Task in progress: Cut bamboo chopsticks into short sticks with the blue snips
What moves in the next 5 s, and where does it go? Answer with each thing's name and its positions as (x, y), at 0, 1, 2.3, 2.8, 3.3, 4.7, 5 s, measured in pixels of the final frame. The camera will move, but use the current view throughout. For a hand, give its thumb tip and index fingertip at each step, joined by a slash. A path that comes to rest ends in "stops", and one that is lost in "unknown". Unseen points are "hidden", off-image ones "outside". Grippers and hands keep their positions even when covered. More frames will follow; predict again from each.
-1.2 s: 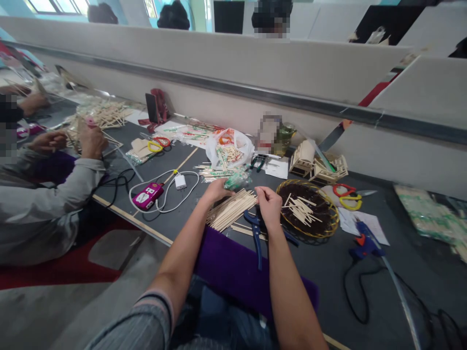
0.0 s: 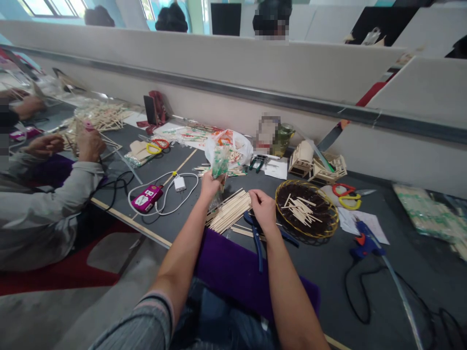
bunch of green-printed clear plastic wrappers: (218, 167) (219, 170) (228, 181) (235, 190) (232, 189) (204, 174) (207, 177)
pair of bamboo chopsticks: hidden hidden (236, 179) (245, 186) (244, 188) hidden hidden
left hand: (224, 171)/(225, 177) (217, 174)/(217, 171) (232, 190)/(226, 193) (236, 197)/(233, 198) (235, 197)/(230, 198) (216, 171)/(215, 173) (221, 173)/(219, 175)
right hand: (251, 192)/(246, 193) (228, 200)/(226, 194) (248, 185)/(247, 179) (264, 180)/(261, 181) (266, 180)/(265, 179) (247, 189)/(249, 185) (232, 199)/(230, 205)

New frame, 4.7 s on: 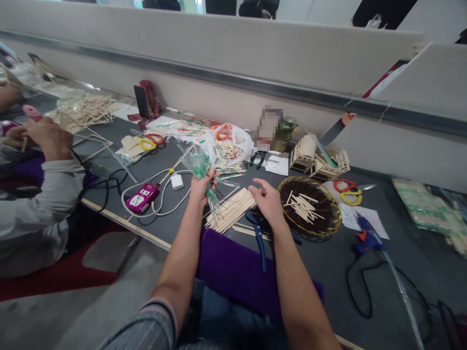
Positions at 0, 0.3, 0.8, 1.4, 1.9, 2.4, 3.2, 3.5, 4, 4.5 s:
bunch of green-printed clear plastic wrappers: (203, 172) (207, 175) (223, 172) (217, 164) (219, 171) (235, 183) (206, 172) (217, 174) (210, 165) (219, 171)
pair of bamboo chopsticks: hidden hidden hidden hidden hidden (250, 184) (235, 206) hidden hidden hidden
left hand: (216, 169)/(215, 170) (222, 171)/(219, 173) (222, 180)/(220, 175) (228, 169)/(226, 172) (227, 177)/(225, 179) (226, 190)/(234, 187) (217, 167)/(218, 171) (230, 174)/(229, 176) (223, 168)/(219, 170) (218, 176)/(216, 174)
right hand: (249, 188)/(250, 183) (233, 198)/(231, 204) (242, 193)/(238, 198) (243, 191)/(238, 196) (244, 191)/(240, 195) (274, 178)/(270, 179) (250, 188)/(254, 180) (238, 195)/(234, 197) (232, 198)/(230, 204) (235, 195)/(233, 201)

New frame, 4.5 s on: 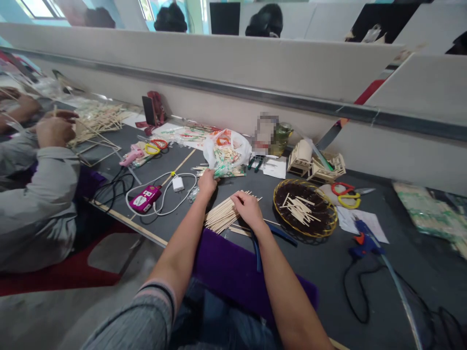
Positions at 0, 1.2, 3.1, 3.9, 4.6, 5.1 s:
bunch of green-printed clear plastic wrappers: (218, 174) (208, 173) hidden (213, 178) (222, 173) (214, 164)
right hand: (232, 196)/(230, 203) (235, 194)/(232, 199) (298, 180)/(290, 187) (232, 194)/(230, 193) (237, 198)/(233, 199) (237, 196)/(232, 196)

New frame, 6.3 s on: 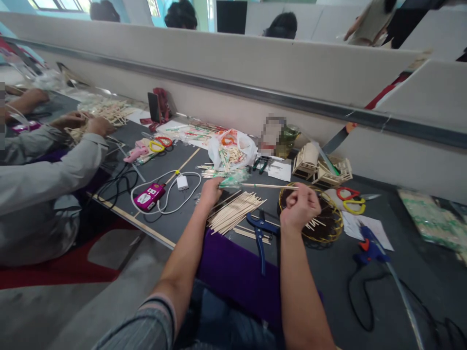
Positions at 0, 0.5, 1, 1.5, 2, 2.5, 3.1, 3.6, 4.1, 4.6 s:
bunch of green-printed clear plastic wrappers: (230, 181) (205, 175) (217, 179) (221, 170) (224, 172) (218, 171) (226, 179) (235, 184) (205, 174) (218, 179)
pair of bamboo chopsticks: (269, 186) (235, 213) hidden hidden hidden hidden hidden hidden hidden hidden
pair of bamboo chopsticks: hidden hidden hidden hidden hidden hidden hidden (253, 189) (240, 209) hidden
left hand: (223, 185)/(226, 186) (216, 172)/(216, 173) (229, 176)/(228, 176) (220, 177)/(220, 173) (219, 179)/(221, 177) (231, 176)/(229, 178) (234, 187)/(231, 189) (226, 191)/(231, 191) (216, 170)/(214, 175) (230, 180)/(230, 177)
right hand: (302, 185)/(295, 187) (253, 189)/(253, 196) (235, 200)/(234, 209) (239, 198)/(236, 206) (238, 199)/(233, 204) (243, 194)/(238, 196) (247, 191)/(245, 187) (274, 185)/(267, 184) (259, 187)/(257, 194) (239, 195)/(240, 184)

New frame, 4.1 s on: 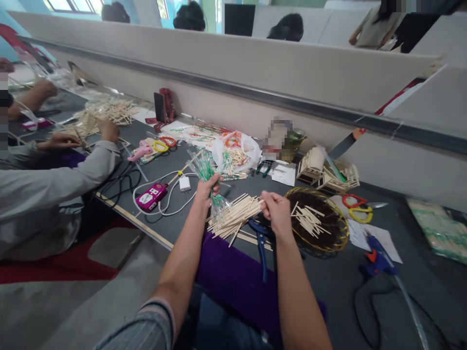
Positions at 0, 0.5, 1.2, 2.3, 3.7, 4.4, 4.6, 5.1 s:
bunch of green-printed clear plastic wrappers: (208, 176) (221, 181) (218, 172) (226, 173) (232, 187) (207, 173) (205, 179) (225, 182)
pair of bamboo chopsticks: hidden hidden hidden hidden (251, 189) (279, 192) (255, 206) hidden
left hand: (220, 172)/(217, 177) (233, 183)/(233, 180) (227, 178)/(222, 178) (229, 182)/(229, 182) (230, 193)/(229, 196) (216, 178)/(215, 179) (216, 172)/(215, 174) (237, 187)/(237, 184)
right hand: (263, 191)/(261, 198) (242, 199)/(243, 187) (238, 203)/(234, 201) (243, 201)/(238, 201) unknown

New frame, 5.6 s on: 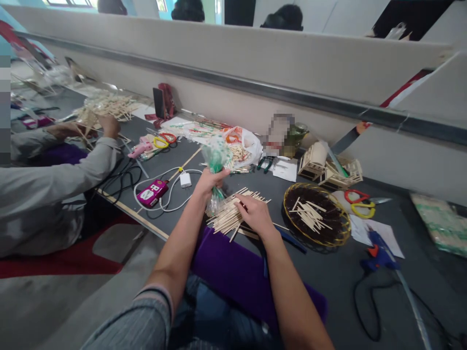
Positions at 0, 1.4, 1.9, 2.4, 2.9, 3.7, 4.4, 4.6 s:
bunch of green-printed clear plastic wrappers: (215, 168) (221, 172) (222, 165) (216, 166) (223, 173) (205, 168) (216, 180) (215, 178)
left hand: (229, 169)/(224, 173) (221, 181)/(218, 183) (223, 172)/(220, 175) (228, 172)/(226, 174) (230, 182)/(226, 185) (217, 172)/(216, 174) (228, 179)/(227, 182) (224, 174)/(224, 177)
right hand: (238, 202)/(233, 196) (246, 197)/(239, 194) (245, 197)/(239, 194) (244, 199)/(238, 196) (246, 197)/(240, 194) (321, 184)/(313, 192) (236, 198)/(234, 193) (236, 199)/(233, 206)

